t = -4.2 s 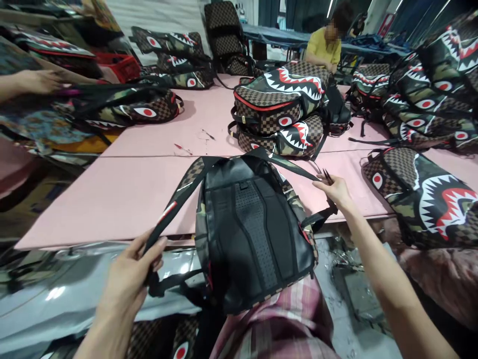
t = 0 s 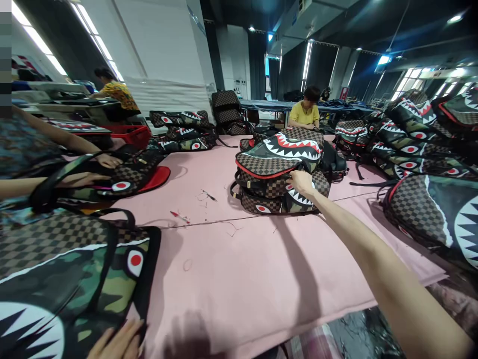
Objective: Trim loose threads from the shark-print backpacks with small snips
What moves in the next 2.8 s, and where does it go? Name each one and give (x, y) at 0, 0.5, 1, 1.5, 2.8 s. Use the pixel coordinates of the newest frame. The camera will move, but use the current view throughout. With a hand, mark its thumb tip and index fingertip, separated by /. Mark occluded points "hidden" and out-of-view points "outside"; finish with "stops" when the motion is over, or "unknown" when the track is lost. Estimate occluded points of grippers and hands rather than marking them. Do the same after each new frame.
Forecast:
checkered camo shark-print backpack: (282, 157) (315, 310) outside outside outside
small black thread snips: hidden outside (397, 316) outside (361, 290)
right hand: (288, 182)/(290, 181) outside (384, 309)/(391, 330) outside (343, 358)/(325, 339)

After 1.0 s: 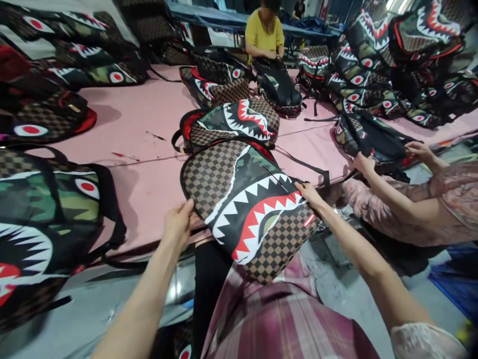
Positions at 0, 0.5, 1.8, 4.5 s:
checkered camo shark-print backpack: (250, 207) (227, 213) (230, 215) (242, 206)
small black thread snips: (299, 183) (286, 210) (278, 173) (278, 172)
right hand: (294, 183)/(297, 193) (280, 211)/(278, 217) (260, 203)/(253, 200) (281, 175)/(279, 175)

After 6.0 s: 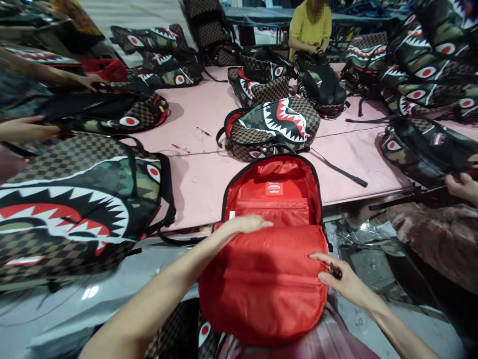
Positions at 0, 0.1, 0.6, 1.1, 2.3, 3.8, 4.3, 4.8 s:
checkered camo shark-print backpack: (265, 254) (267, 252) (271, 252) (265, 247) (265, 237) (276, 221) (281, 231) (278, 229)
small black thread snips: (334, 270) (336, 270) (276, 199) (285, 205) (321, 214) (336, 208) (340, 207) (316, 238)
left hand: (271, 220)/(267, 226) (269, 233)/(268, 240) (264, 234)/(256, 242) (242, 223)/(238, 220) unknown
right hand: (317, 273)/(307, 258) (322, 279)/(310, 264) (280, 200)/(277, 198) (287, 208)/(288, 206) (315, 214)/(314, 216) (323, 208)/(322, 209) (319, 208)/(315, 210) (257, 290)/(259, 292)

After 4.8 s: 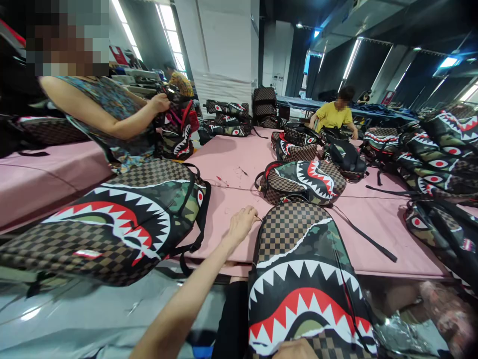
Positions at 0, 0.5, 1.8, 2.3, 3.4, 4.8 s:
checkered camo shark-print backpack: (305, 289) (298, 294) (272, 290) (297, 320) (295, 295) (298, 304)
small black thread snips: (350, 313) outside (304, 306) (337, 336) hidden hidden
left hand: (255, 222)/(254, 225) (250, 273)/(237, 284) (290, 272)/(299, 247) outside/(294, 330) outside outside
right hand: outside (302, 351)/outside (304, 314)/(310, 308) (323, 329)/(320, 329) (321, 331)/(316, 330) (314, 326)/(307, 321)

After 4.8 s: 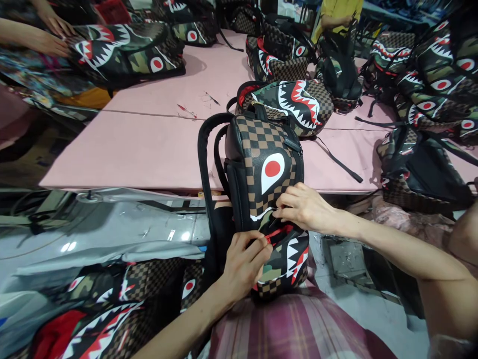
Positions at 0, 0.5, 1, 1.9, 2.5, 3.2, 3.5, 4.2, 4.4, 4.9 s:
checkered camo shark-print backpack: (267, 204) (266, 204) (265, 204) (276, 188) (275, 190) (273, 192) (274, 190) (271, 194) stops
small black thread snips: hidden hidden hidden (294, 248) (287, 245) (288, 241) (289, 241) (288, 241) (279, 240) (284, 227)
left hand: (264, 248)/(271, 251) (260, 249)/(270, 250) (262, 248)/(270, 250) (271, 263)/(284, 261) (273, 264)/(286, 259) (273, 267)/(287, 258) (271, 266)/(286, 258) (271, 263)/(286, 256) stops
right hand: (279, 216)/(274, 215) (276, 223)/(272, 222) (274, 223)/(272, 223) (307, 244)/(303, 243) (296, 239)/(293, 239) (299, 240)/(299, 243) (302, 241)/(304, 243) (289, 241)/(284, 233) (282, 247)/(285, 245) (282, 226)/(283, 229)

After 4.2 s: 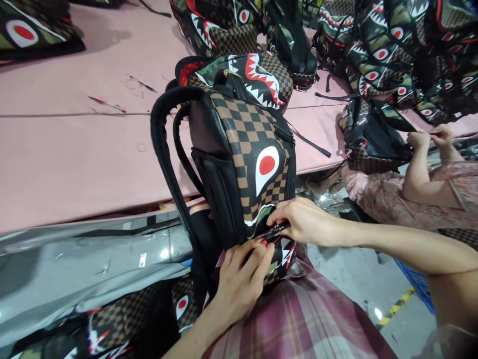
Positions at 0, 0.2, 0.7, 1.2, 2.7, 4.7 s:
small black thread snips: (273, 231) (264, 232) (266, 218) (273, 227) (270, 225) hidden
right hand: (274, 231)/(268, 224) (268, 238)/(271, 235) (265, 218)/(266, 220) (282, 224)/(285, 223) (280, 224)/(287, 225) unknown

